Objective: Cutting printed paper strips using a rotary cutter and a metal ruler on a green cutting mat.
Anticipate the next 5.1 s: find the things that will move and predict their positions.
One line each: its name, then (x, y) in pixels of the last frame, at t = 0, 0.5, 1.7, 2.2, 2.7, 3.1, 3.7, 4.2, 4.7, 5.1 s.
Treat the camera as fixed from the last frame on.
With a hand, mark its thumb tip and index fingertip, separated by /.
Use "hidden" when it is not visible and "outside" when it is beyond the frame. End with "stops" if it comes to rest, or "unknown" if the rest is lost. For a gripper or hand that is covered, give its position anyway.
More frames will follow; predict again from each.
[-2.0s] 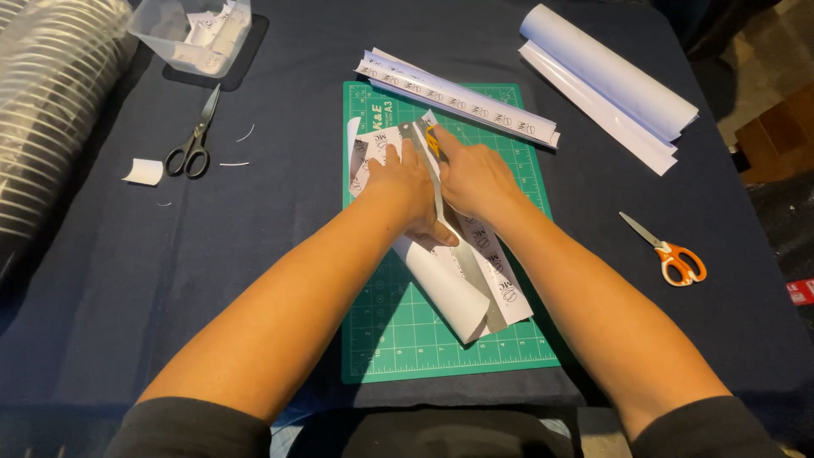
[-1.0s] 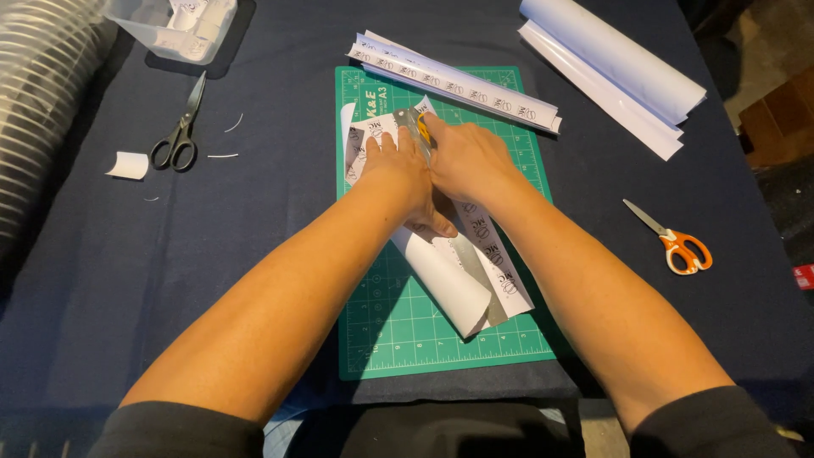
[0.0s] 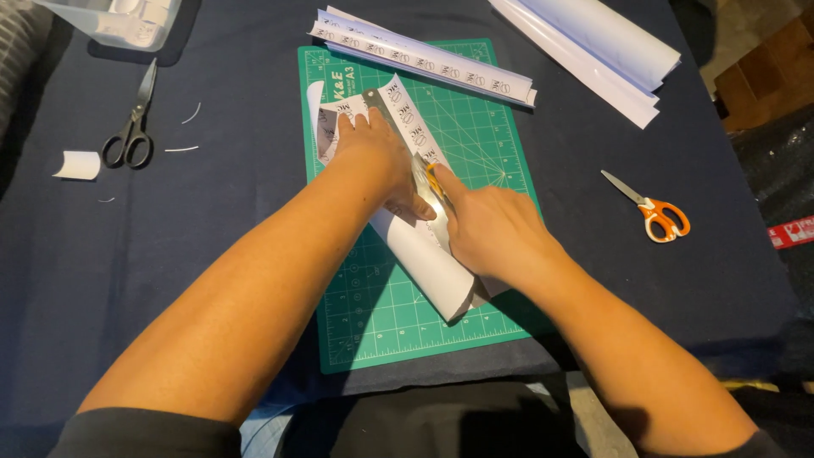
orange and black utility knife: (436, 186) (471, 247) (570, 343) (531, 269) (578, 238) (610, 162) (551, 55) (557, 65) (458, 226) (477, 212)
metal ruler: (424, 193) (424, 193) (424, 193) (424, 193) (424, 193) (424, 193) (424, 193) (424, 193) (399, 202) (415, 200)
printed white paper sheet: (397, 221) (397, 221) (397, 221) (397, 221) (397, 221) (397, 221) (397, 221) (388, 216) (373, 224) (384, 219)
printed white paper strip: (436, 167) (436, 167) (436, 167) (447, 189) (461, 181) (476, 107) (425, 68) (430, 58) stops
left hand: (437, 222)/(386, 131) (439, 222)/(387, 141) (442, 223)/(391, 137) (440, 218)/(385, 119) (441, 220)/(388, 121) (441, 217)/(386, 123) (444, 218)/(384, 129) (441, 208)/(383, 126) (386, 229)/(353, 171) (408, 221)/(370, 154)
right hand: (453, 209)/(437, 174) (489, 282)/(471, 238) (580, 382)/(581, 348) (523, 284)/(551, 302) (552, 259)/(569, 291) (569, 185)/(572, 183) (526, 90)/(528, 82) (528, 90)/(535, 86) (451, 247)/(455, 230) (466, 240)/(484, 240)

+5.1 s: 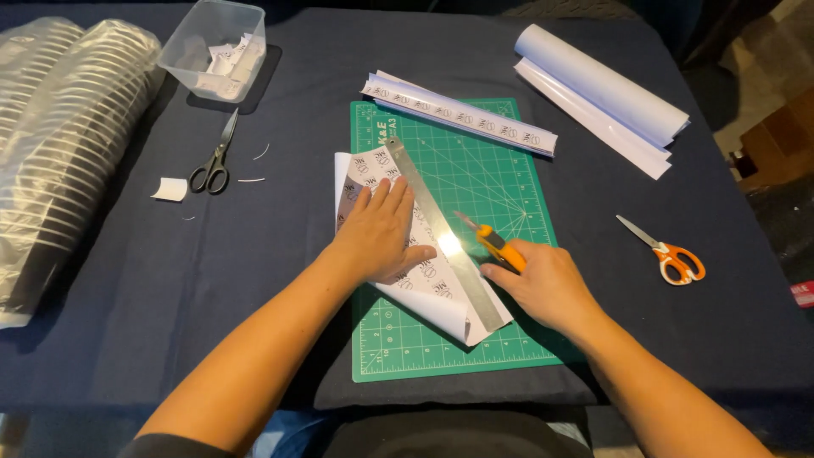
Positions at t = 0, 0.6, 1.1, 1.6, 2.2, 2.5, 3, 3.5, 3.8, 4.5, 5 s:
orange and black utility knife: (500, 247) (511, 228) (490, 252) (471, 268) (485, 336) (485, 336) (482, 338) (482, 340) (479, 343) stops
metal ruler: (444, 233) (476, 216) (467, 215) (449, 225) (443, 231) stops
printed white paper sheet: (416, 248) (446, 232) (434, 233) (428, 232) (421, 237) stops
left hand: (437, 251)/(406, 192) (467, 234)/(442, 179) (434, 207)/(400, 165) (440, 203)/(411, 155) (431, 202)/(407, 153) (429, 198)/(407, 150) stops
right hand: (489, 271)/(506, 273) (502, 254)/(513, 257) (496, 271)/(488, 243) (475, 284)/(469, 252) (496, 347)/(484, 307) (493, 346)/(488, 308) (490, 346)/(491, 317) (492, 343)/(495, 328) (494, 349)/(494, 325) (490, 345)/(490, 328) (486, 342)/(488, 326)

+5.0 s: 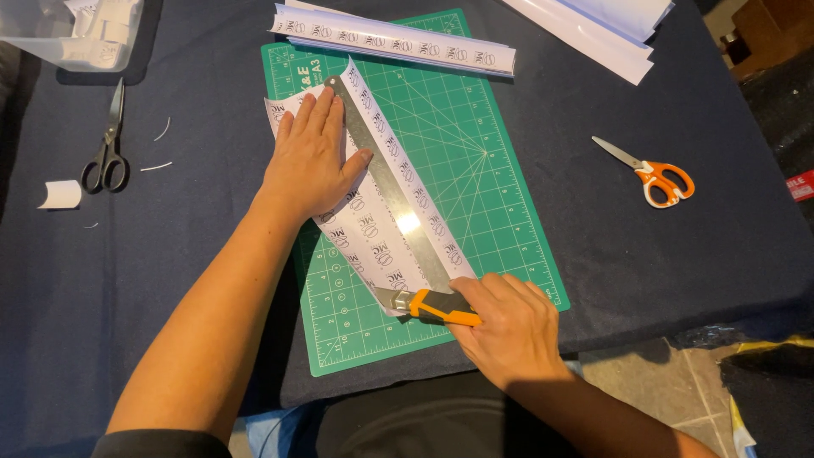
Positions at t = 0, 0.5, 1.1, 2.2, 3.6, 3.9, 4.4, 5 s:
orange and black utility knife: (443, 308) (443, 307) (443, 306) (444, 305) (356, 100) (350, 100) (348, 104) (368, 146)
metal ruler: (394, 196) (394, 195) (394, 196) (393, 196) (376, 193) stops
left hand: (369, 149)/(337, 98) (369, 149)/(338, 99) (368, 149)/(339, 101) (394, 205)/(341, 100) (389, 209)/(345, 109) (363, 201)/(345, 109) (363, 181)/(343, 109) (374, 211)/(342, 118)
right hand: (456, 306)/(455, 290) (456, 306)/(455, 290) (459, 307)/(456, 288) (454, 308)/(455, 289) (371, 124)/(363, 87) (366, 128)/(356, 90) (363, 132)/(355, 104) (387, 173)/(380, 151)

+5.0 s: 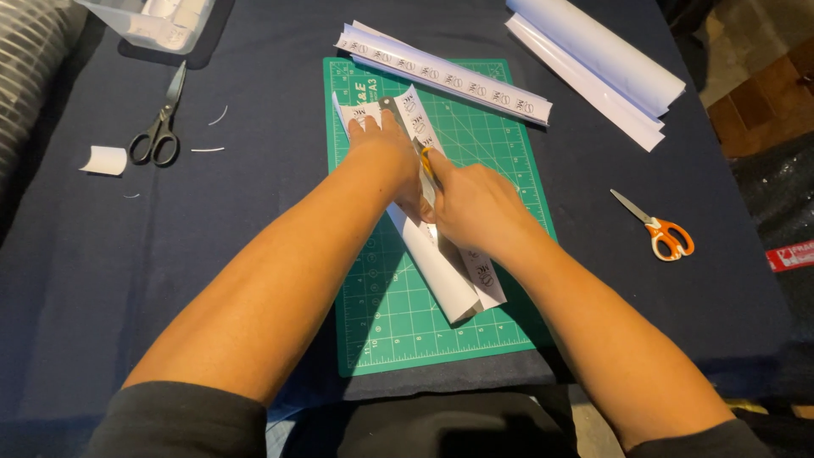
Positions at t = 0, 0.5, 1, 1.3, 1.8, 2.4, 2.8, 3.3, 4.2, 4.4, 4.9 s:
orange and black utility knife: (427, 165) (456, 227) (483, 289) (501, 331) (527, 376) (509, 279) (536, 263) (523, 269) (418, 115) (416, 113) (409, 117)
printed white paper strip: (430, 145) (430, 145) (430, 145) (430, 145) (430, 145) (447, 199) (459, 197) (452, 200) stops
left hand: (418, 225)/(397, 136) (437, 226)/(402, 146) (443, 228)/(411, 145) (445, 228)/(413, 146) (445, 228)/(413, 148) (442, 229)/(400, 145) (441, 228)/(401, 128) (443, 228)/(403, 128) (417, 191)/(400, 129) (407, 191)/(401, 132) (419, 179)/(405, 130)
right hand: (444, 192)/(433, 171) (469, 258)/(459, 220) (504, 339)/(488, 277) (520, 388)/(509, 324) (550, 427)/(532, 355) (498, 293)/(524, 314) (523, 281)/(549, 305) (508, 287)/(545, 309) (428, 137)/(429, 128) (426, 135)/(427, 124) (420, 141)/(421, 132)

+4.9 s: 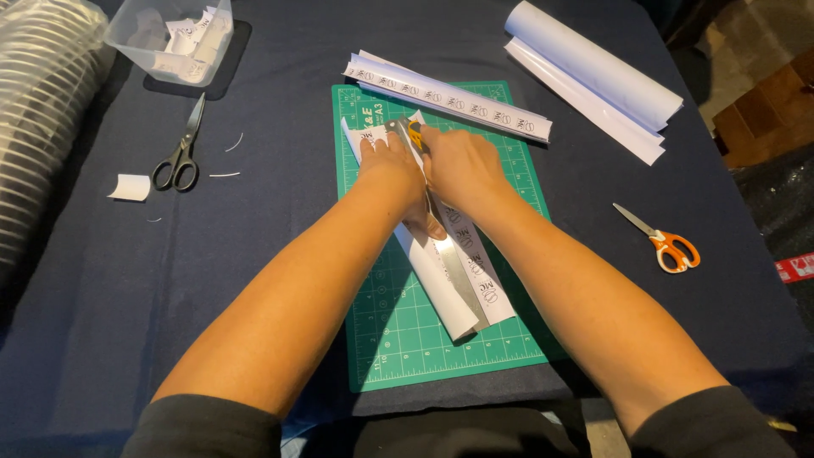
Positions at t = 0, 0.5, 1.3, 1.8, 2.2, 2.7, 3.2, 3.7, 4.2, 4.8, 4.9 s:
orange and black utility knife: (416, 137) (415, 139) (480, 210) (515, 101) (481, 55) (463, 236) (479, 206) (477, 219) (488, 216) (486, 305) (483, 306)
metal ruler: (436, 226) (436, 226) (436, 226) (436, 226) (436, 226) (439, 222) (454, 215) (458, 202) (454, 203) (448, 211) (447, 213)
printed white paper sheet: (415, 237) (415, 237) (415, 237) (415, 237) (415, 237) (406, 233) (421, 225) (434, 208) (430, 210) (423, 221) (422, 222)
printed white paper strip: (458, 223) (458, 223) (464, 221) (470, 114) (456, 101) stops
left hand: (426, 196)/(412, 149) (438, 181)/(412, 149) (453, 241)/(404, 148) (452, 236)/(404, 147) (450, 236)/(404, 139) (411, 212)/(385, 197) (419, 250)/(389, 182) (426, 205)/(402, 182) (410, 160)/(393, 143) (421, 169)/(402, 125) (421, 169)/(399, 124)
right hand: (426, 159)/(428, 150) (419, 159)/(428, 158) (476, 245)/(496, 247) (528, 132)/(532, 115) (495, 83)/(497, 78) (464, 268)/(471, 252) (474, 240)/(480, 229) (480, 246)/(480, 223) (490, 250)/(492, 237) (494, 316)/(486, 288) (494, 317)/(489, 291)

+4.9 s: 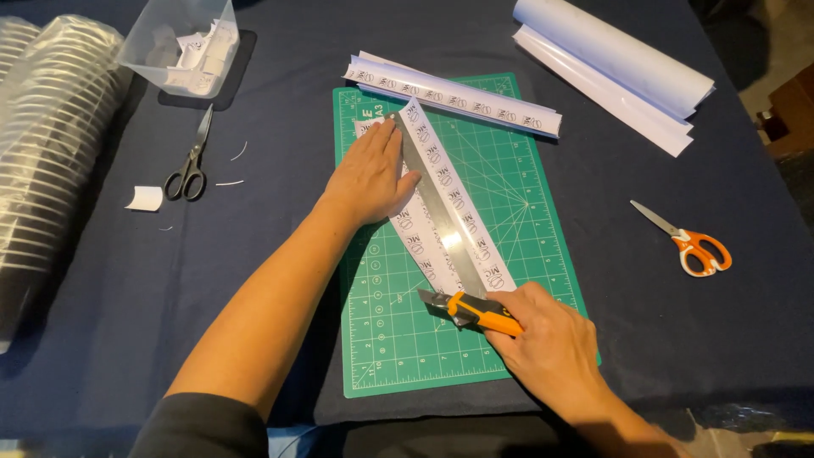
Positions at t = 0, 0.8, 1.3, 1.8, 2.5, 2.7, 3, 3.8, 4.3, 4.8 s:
orange and black utility knife: (482, 314) (476, 328) (474, 326) (474, 325) (474, 326) (475, 326) (474, 326) (473, 326) (475, 327) (550, 242)
left hand: (420, 173)/(398, 127) (416, 175)/(397, 129) (416, 174)/(398, 129) (416, 174)/(398, 129) (417, 174)/(396, 129) (416, 174)/(396, 130) (417, 173)/(396, 129) (431, 221)/(399, 144) (439, 226)/(400, 151) (439, 239)/(409, 140)
right hand: (493, 325)/(489, 299) (500, 335)/(496, 317) (494, 332)/(494, 310) (493, 333)/(493, 310) (487, 331)/(491, 312) (488, 332)/(491, 311) (487, 330)/(491, 311) (489, 331)/(493, 311) (490, 331)/(493, 312) (535, 269)/(552, 242)

